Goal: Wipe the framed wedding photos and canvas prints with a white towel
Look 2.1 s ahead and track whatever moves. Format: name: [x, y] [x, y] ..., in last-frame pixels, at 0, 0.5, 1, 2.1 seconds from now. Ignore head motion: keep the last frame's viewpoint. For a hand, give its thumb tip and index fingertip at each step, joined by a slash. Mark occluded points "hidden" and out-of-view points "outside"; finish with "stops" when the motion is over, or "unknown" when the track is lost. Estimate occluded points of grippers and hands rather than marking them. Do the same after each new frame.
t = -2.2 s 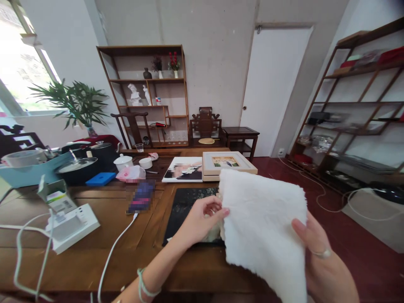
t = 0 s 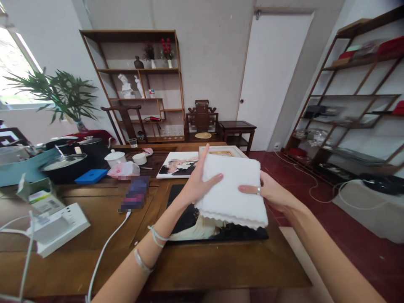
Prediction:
white towel: [232, 189] [237, 193] [242, 187] [249, 199]
left hand: [223, 175]/[210, 145] [223, 186]/[221, 161] [217, 176]/[206, 160] [183, 204]/[180, 193]
right hand: [241, 188]/[237, 173] [250, 168]/[245, 170] unknown

